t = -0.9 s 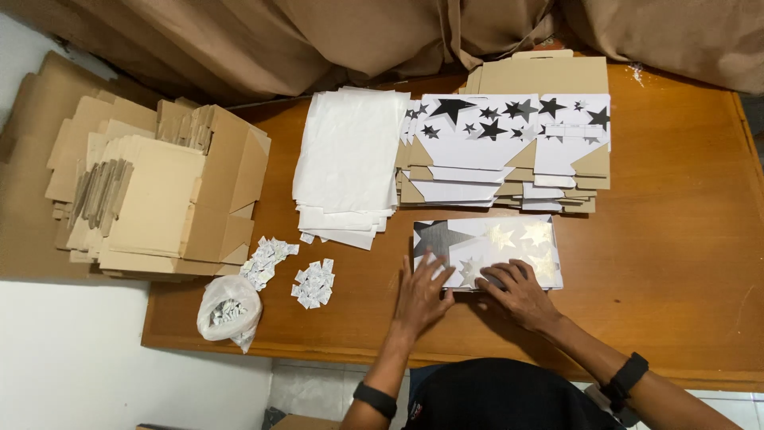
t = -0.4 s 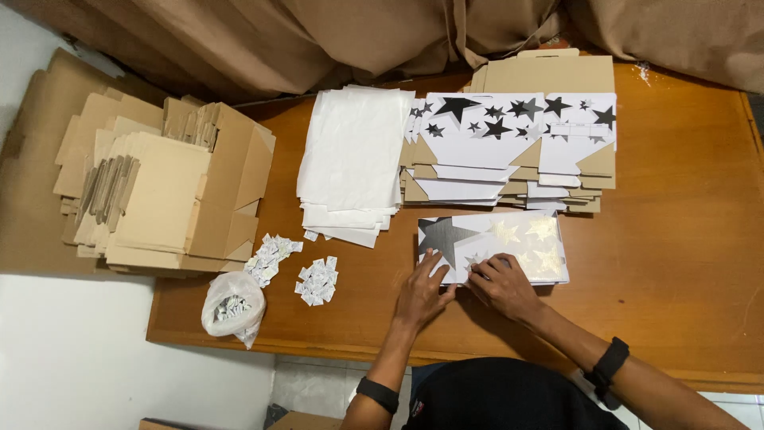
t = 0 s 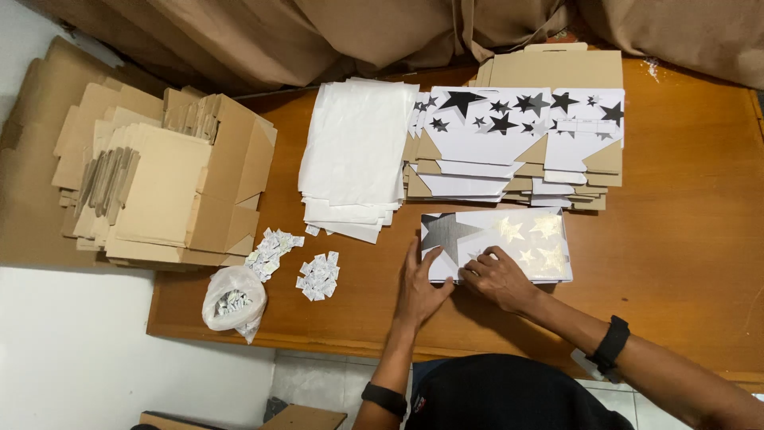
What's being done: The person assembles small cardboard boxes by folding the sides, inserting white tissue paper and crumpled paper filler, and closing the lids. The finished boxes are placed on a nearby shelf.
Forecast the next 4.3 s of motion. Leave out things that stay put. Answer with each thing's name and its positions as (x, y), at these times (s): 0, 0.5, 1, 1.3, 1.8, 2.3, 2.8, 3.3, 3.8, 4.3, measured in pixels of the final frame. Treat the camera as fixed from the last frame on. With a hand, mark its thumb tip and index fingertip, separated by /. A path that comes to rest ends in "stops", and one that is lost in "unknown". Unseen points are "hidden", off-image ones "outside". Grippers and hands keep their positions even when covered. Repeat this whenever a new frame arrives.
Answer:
white star-patterned cardboard box: (495, 246) (496, 246) (497, 245) (504, 243) (507, 241) (511, 234) (511, 232) (514, 237) stops
left hand: (451, 281)/(441, 251) (455, 284)/(444, 253) (453, 275)/(445, 251) (474, 294)/(457, 248) (470, 280)/(451, 237) (454, 269)/(433, 248) (465, 281)/(455, 264) (460, 277)/(455, 271) (461, 279)/(455, 272) (469, 274)/(469, 257)
right hand: (478, 281)/(463, 269) (480, 286)/(463, 275) (483, 299)/(471, 278) (508, 293)/(507, 256) (510, 281)/(506, 254) (532, 270)/(507, 261) (517, 273)/(505, 260) (525, 275)/(513, 267) (524, 277)/(510, 269) (511, 284)/(506, 272)

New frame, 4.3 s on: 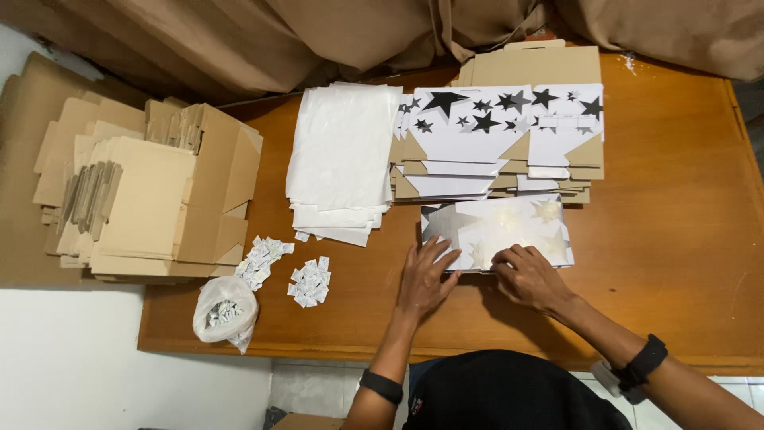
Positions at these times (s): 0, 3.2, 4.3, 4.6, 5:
white star-patterned cardboard box: (497, 235) (63, 229) outside outside outside
right hand: (499, 281)/(495, 269) (235, 239)/(220, 216) outside outside outside

